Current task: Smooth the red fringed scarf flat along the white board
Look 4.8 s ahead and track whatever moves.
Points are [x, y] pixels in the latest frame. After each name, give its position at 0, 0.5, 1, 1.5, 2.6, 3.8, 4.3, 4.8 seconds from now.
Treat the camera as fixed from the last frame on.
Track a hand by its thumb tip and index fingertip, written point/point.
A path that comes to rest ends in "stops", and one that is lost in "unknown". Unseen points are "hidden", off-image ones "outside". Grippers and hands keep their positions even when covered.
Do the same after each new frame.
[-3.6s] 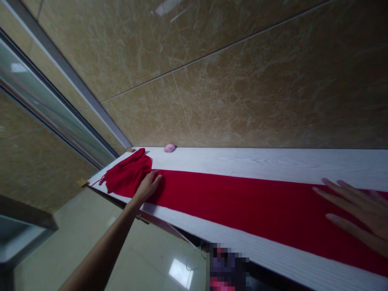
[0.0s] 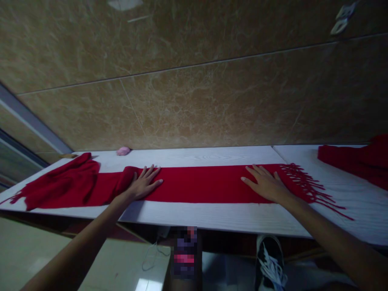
left hand: [161, 180]/[158, 169] [201, 161]/[200, 155] [200, 161]/[198, 166] [198, 160]/[191, 168] [196, 157]/[190, 166] [170, 199]/[172, 186] [167, 199]/[174, 188] [191, 201]/[197, 199]
right hand: [243, 178]/[246, 167] [216, 175]/[217, 166] [210, 169]/[216, 177] [209, 172]/[214, 180] [203, 192]/[201, 178] [244, 200]/[244, 183] [261, 199]/[253, 184] [219, 189]/[214, 188]

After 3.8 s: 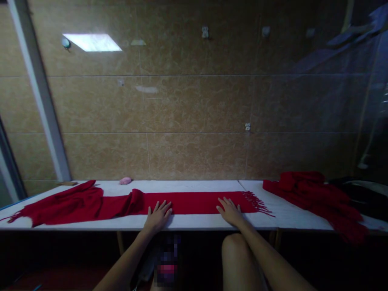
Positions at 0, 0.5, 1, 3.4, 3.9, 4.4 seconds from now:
left hand: [170, 210]/[171, 203] [168, 210]/[172, 204] [185, 210]/[189, 210] unknown
right hand: [219, 208]/[219, 200] [228, 208]/[225, 200] [204, 200]/[200, 201] [200, 212]/[200, 208] [200, 212]/[201, 208] [204, 207]/[202, 203]

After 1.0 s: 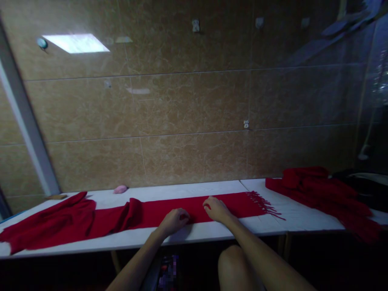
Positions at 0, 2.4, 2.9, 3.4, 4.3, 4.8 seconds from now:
right hand: [205, 208]/[202, 208] [202, 222]/[202, 217] [202, 221]/[203, 217] [206, 215]/[203, 210] stops

